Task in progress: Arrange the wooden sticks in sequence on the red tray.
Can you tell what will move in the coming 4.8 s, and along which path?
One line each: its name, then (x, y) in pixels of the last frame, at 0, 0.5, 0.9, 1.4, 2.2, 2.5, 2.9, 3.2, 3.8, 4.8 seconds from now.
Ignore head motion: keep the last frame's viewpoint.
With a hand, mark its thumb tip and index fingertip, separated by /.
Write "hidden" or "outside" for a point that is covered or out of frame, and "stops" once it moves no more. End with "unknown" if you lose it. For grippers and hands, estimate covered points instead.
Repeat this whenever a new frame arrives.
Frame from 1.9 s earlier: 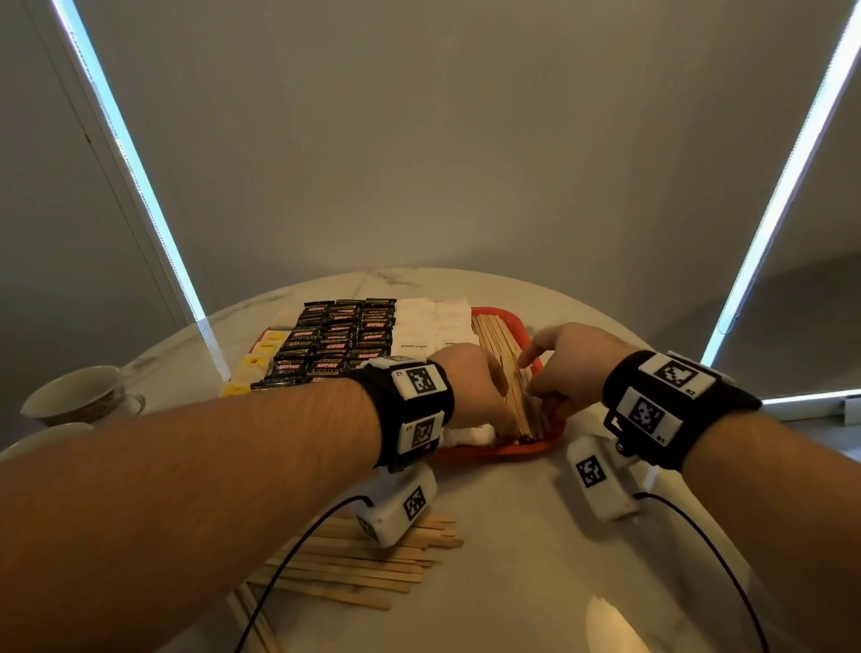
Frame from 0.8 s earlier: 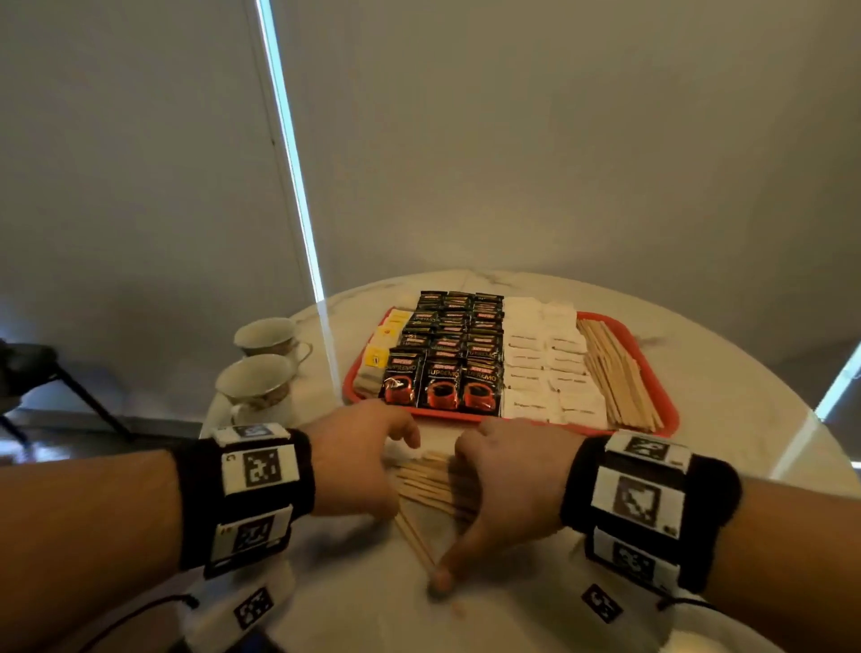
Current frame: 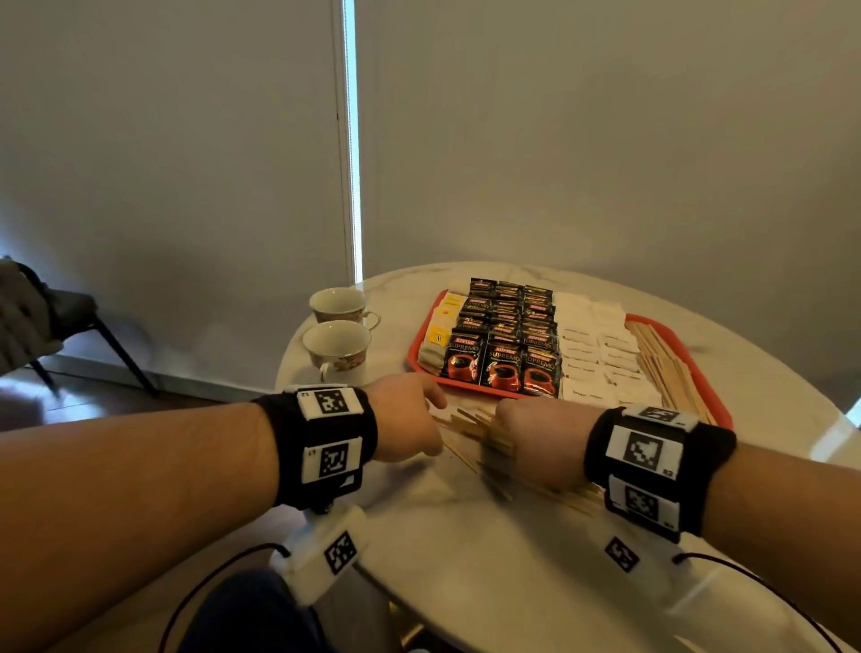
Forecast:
bunch of wooden sticks: (491, 444) (503, 374) (517, 365) (539, 272) (472, 359) (423, 328) (415, 347) (410, 362) (407, 371) (421, 357)
left hand: (442, 445)/(445, 400) (449, 386)/(459, 341) (479, 310)/(491, 284) (440, 278)/(510, 337) (490, 309)/(518, 322) (418, 276)/(456, 300) (437, 290)/(454, 318) (441, 313)/(451, 335) (444, 337)/(441, 348) (416, 287)/(427, 330)
right hand: (514, 450)/(503, 435) (508, 376)/(499, 383) (473, 360)/(481, 371) (517, 215)/(530, 274) (449, 399)/(454, 393) (482, 429)/(485, 413) (495, 450)/(499, 440) (484, 444)/(492, 435) (482, 428)/(488, 417) (461, 419)/(464, 416)

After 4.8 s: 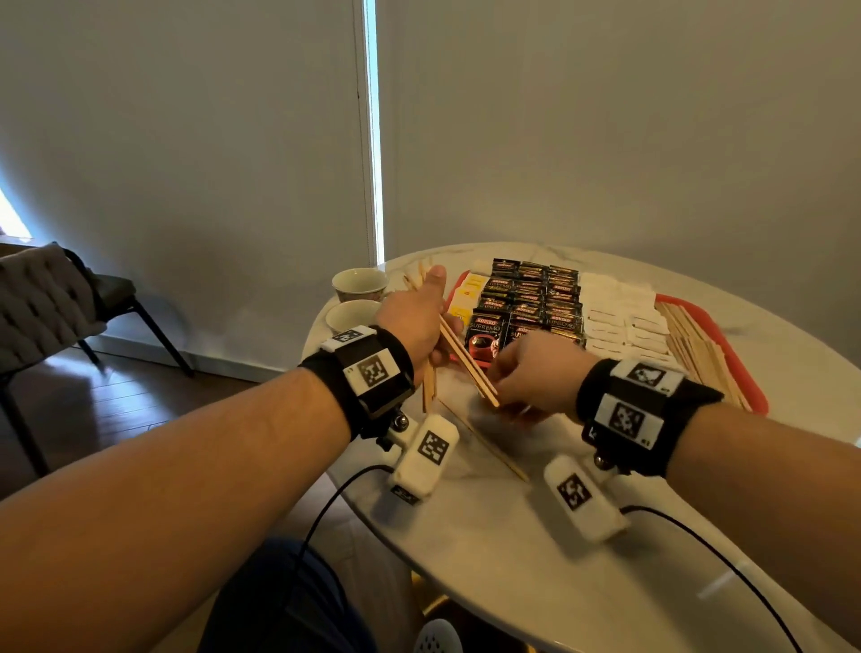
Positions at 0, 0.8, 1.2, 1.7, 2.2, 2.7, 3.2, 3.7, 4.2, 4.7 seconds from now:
bunch of wooden sticks: (441, 337) (476, 314) (513, 230) (561, 266) (553, 270) (550, 267) (560, 271) (567, 280) (569, 276) (580, 248)
left hand: (437, 265)/(447, 308) (530, 244)/(509, 287) (521, 160)/(525, 211) (605, 198)/(583, 249) (582, 227)/(564, 255) (594, 237)/(531, 191) (573, 217)/(559, 173) (585, 221)/(570, 248) (588, 229)/(589, 224) (589, 173)/(602, 183)
right hand: (481, 398)/(484, 395) (507, 316)/(501, 313) (558, 262)/(528, 289) (589, 265)/(550, 271) (570, 262)/(561, 297) (567, 265)/(555, 281) (566, 272)/(571, 288) (585, 253)/(551, 282) (586, 258)/(582, 284) (599, 253)/(577, 262)

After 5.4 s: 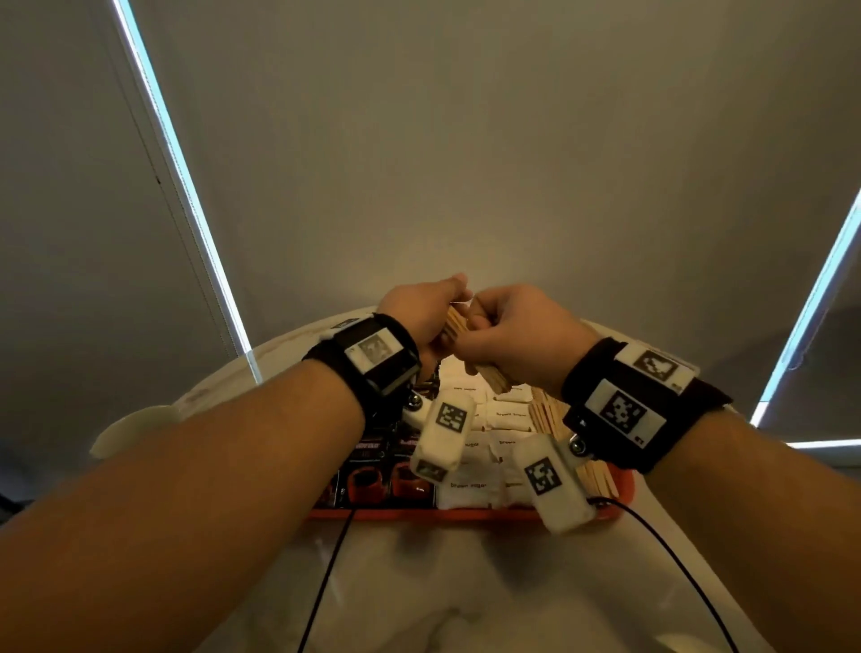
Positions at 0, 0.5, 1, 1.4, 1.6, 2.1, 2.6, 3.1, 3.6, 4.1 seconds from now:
bunch of wooden sticks: (476, 347) (550, 382) stops
red tray with sachets: (437, 438) (437, 438) (437, 438) (437, 438) (437, 438) (437, 438) (437, 438) (437, 438) (433, 426) (393, 383)
left hand: (463, 277)/(471, 298) (514, 355)/(515, 359) (530, 373)/(521, 368) (534, 386)/(528, 376) (537, 384)/(527, 374) (540, 382)/(536, 368) (535, 389)/(542, 383) (469, 471)/(473, 463) (409, 506)/(419, 500) (392, 447)/(372, 434)
right hand: (455, 349)/(478, 343) (530, 367)/(550, 370) (545, 369)/(560, 370) (553, 383)/(557, 377) (561, 374)/(559, 374) (571, 381)/(574, 386) (587, 396)/(585, 396) (607, 450)/(609, 449) (616, 446)/(611, 445) (536, 395)/(533, 387)

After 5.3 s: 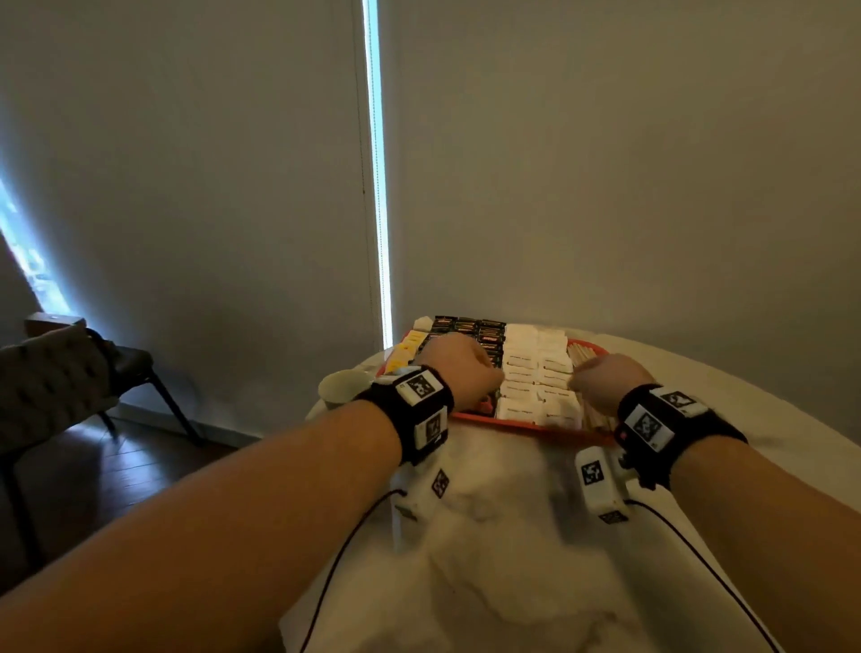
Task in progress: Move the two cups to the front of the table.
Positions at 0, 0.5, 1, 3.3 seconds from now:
white patterned teacup: (346, 389) (359, 389) (365, 389) (722, 378)
white patterned teacup: hidden (340, 446) (332, 443) (670, 360)
left hand: (501, 371)/(491, 381) (338, 455)/(292, 443) (288, 455)/(287, 468) (678, 366)/(692, 387)
right hand: (575, 376)/(575, 378) (387, 399)/(387, 391) (371, 398)/(375, 408) (738, 386)/(739, 394)

